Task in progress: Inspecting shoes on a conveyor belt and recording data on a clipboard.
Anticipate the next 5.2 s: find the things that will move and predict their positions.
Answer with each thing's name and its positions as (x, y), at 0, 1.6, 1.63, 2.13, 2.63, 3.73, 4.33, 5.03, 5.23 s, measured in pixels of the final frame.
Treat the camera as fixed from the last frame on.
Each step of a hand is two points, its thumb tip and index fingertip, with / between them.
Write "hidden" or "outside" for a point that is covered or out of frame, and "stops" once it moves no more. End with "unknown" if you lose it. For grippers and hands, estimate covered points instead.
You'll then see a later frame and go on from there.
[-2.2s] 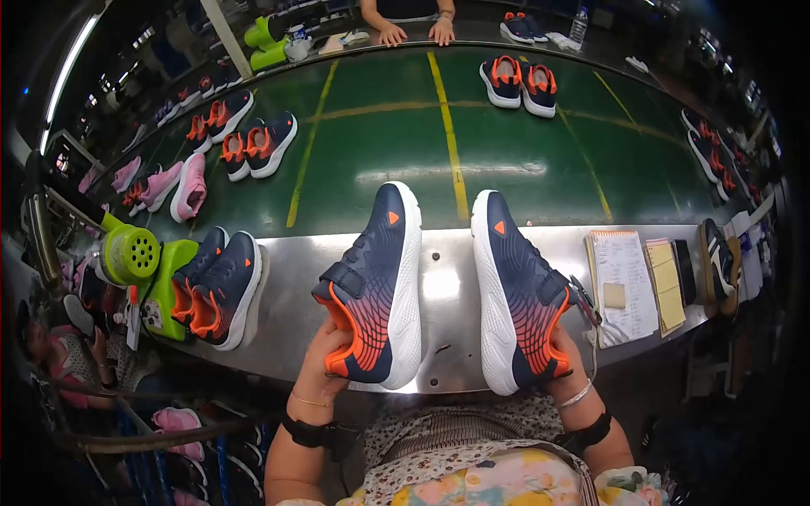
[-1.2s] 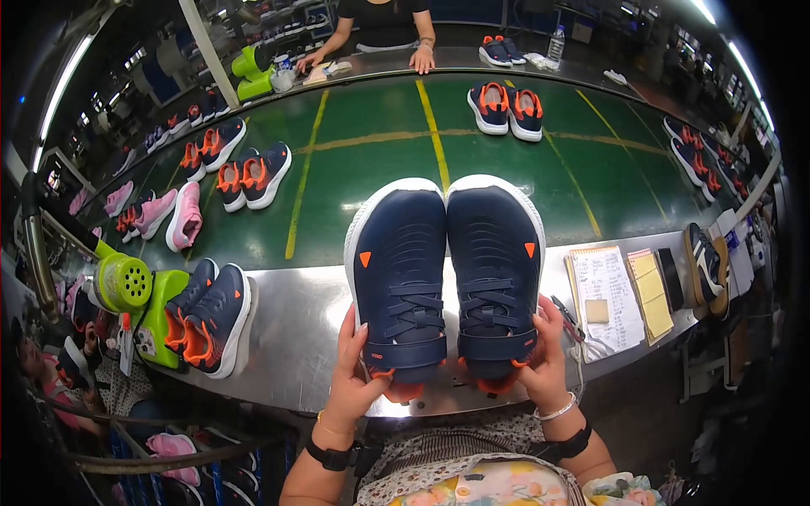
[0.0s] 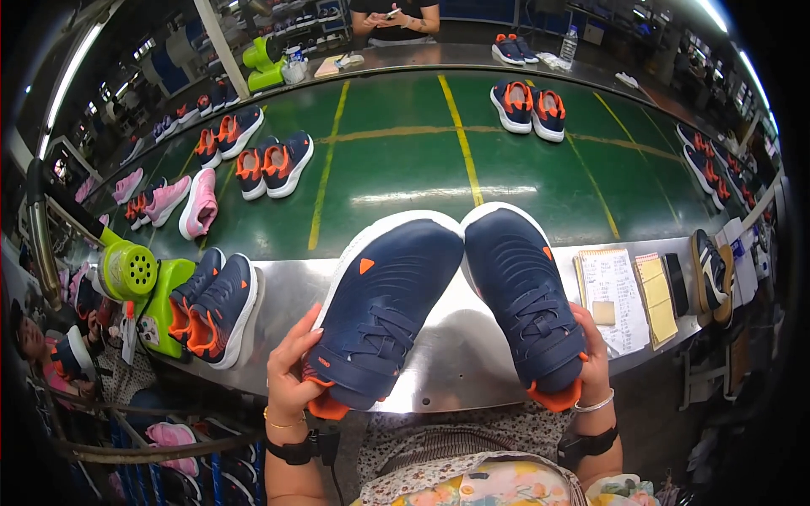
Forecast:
navy and orange sneaker: (380, 310) (407, 325) (407, 325) (398, 317) (411, 299) (366, 298) (392, 308) (383, 320) (378, 317)
navy and orange sneaker: (525, 304) (502, 315) (502, 315) (505, 303) (490, 300) (502, 303) (505, 314) stops
left hand: (336, 376)/(322, 331) (344, 321)/(346, 302) (346, 318)/(351, 302) (364, 298)/(394, 290) (377, 288)/(414, 274) (325, 301)/(328, 263) (353, 300)/(348, 270) (357, 333)/(347, 305) (359, 338)/(349, 309)
right hand: (557, 361)/(568, 313) (570, 315)/(565, 302) (570, 315)/(564, 301) (538, 298)/(524, 277) (516, 295)/(483, 286) (539, 293)/(502, 287) (573, 308)/(569, 288) (632, 286)/(636, 277) (634, 278)/(637, 270)

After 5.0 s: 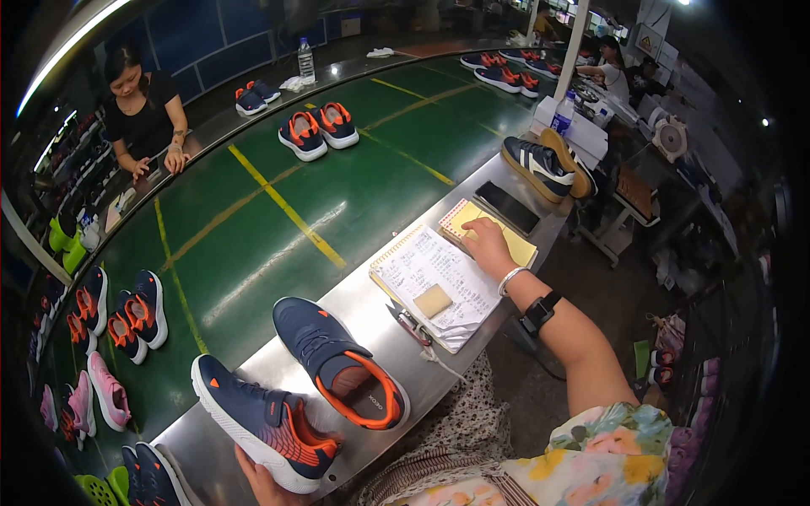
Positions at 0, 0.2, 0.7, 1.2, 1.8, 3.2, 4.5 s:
left hand: (250, 449)/(238, 427) (256, 451)/(242, 430) (268, 474)/(252, 448) (272, 473)/(254, 449) stops
right hand: (465, 239)/(465, 229) (463, 231)/(462, 222) (460, 236)/(457, 225) (462, 234)/(457, 226) (462, 230)/(454, 214) (465, 230)/(456, 209) (462, 232)/(453, 207)

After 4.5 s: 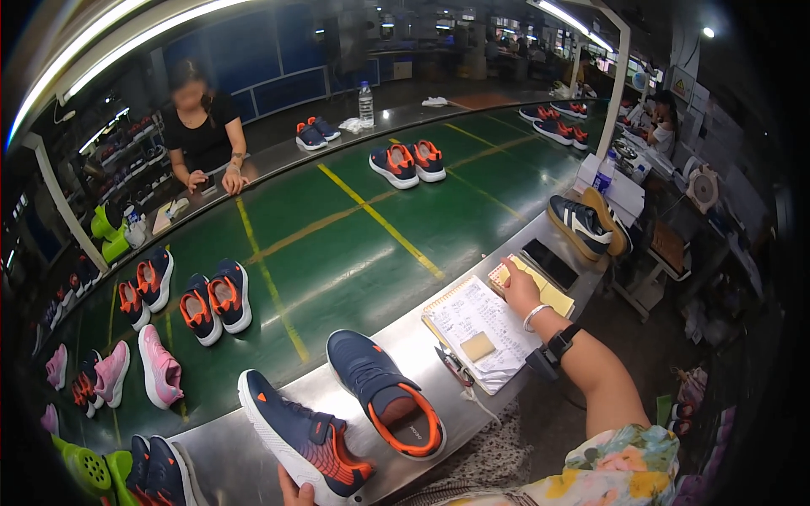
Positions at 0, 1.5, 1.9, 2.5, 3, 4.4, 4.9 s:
navy and orange sneaker: (302, 436) hidden hidden (341, 410) (340, 419) stops

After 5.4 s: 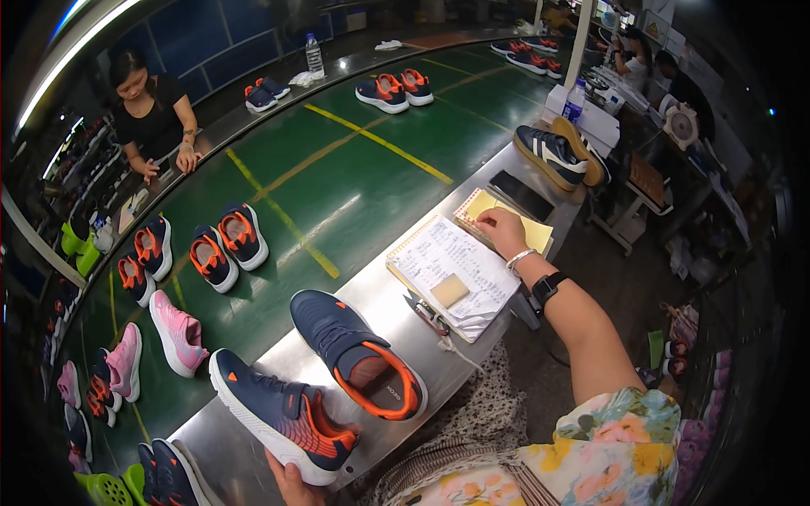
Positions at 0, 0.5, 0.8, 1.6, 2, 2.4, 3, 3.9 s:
navy and orange sneaker: (281, 415) (284, 419) (289, 406) (280, 412) (277, 411) (272, 421) (220, 443) hidden
small red arrow sticker: hidden hidden (414, 261) hidden hidden (283, 452) hidden hidden
left hand: (286, 464)/(275, 439) (300, 466)/(276, 441) (298, 456)/(282, 428) (313, 469)/(279, 434) (315, 466)/(280, 433) (299, 475)/(265, 449) (287, 479)/(258, 455) unknown
right hand: (477, 226)/(480, 223) (477, 226)/(478, 223) (420, 263)/(420, 261) (306, 448)/(303, 439) (295, 438)/(280, 422) (390, 355)/(386, 305) (316, 314)/(314, 297) (311, 284)/(311, 271)

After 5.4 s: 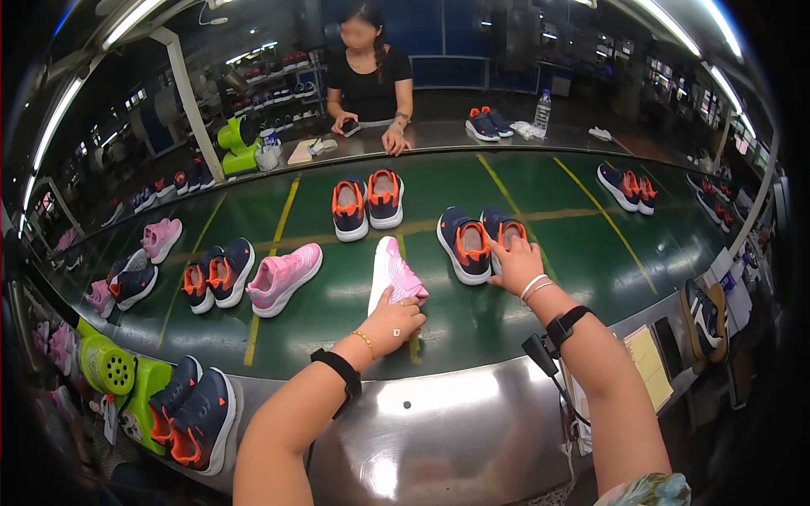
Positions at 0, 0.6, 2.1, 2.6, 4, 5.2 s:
navy and orange sneaker: (464, 245) (425, 371) (385, 438) (374, 433) (362, 451) (332, 450)
navy and orange sneaker: (506, 238) (482, 346) (467, 424) (450, 428) (447, 438) (407, 450)
pink sneaker: (395, 278) (285, 277) (300, 296) stops
left hand: (405, 331)/(414, 317) (310, 316)/(300, 291) (371, 463)/(375, 428) (379, 470)/(348, 419) (336, 433)/(340, 414) (321, 429)/(351, 415)
right hand: (491, 280)/(490, 242) (454, 396)/(472, 364) (490, 433)/(472, 414) (458, 468)/(478, 429) (488, 423)/(487, 401) (456, 423)/(414, 419)

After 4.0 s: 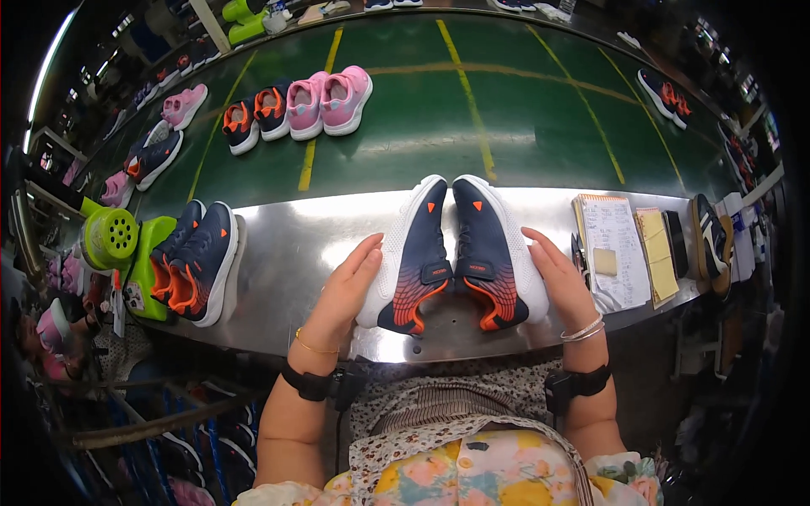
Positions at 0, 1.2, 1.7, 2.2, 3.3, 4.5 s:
navy and orange sneaker: (411, 257) (384, 241) (391, 244) (380, 247) (363, 244) (311, 255)
navy and orange sneaker: (496, 254) (469, 240) (467, 241) (464, 243) (460, 244) (432, 237)
left hand: (374, 251)/(375, 236) (360, 241)/(393, 225) (354, 244)/(391, 228) (337, 249)/(379, 229) (313, 247)/(362, 229) (273, 261)/(302, 236)
right hand: (531, 249)/(527, 231) (506, 234)/(468, 218) (497, 237)/(460, 222) (482, 241)/(452, 229) (473, 246)/(439, 235) (463, 246)/(444, 229)

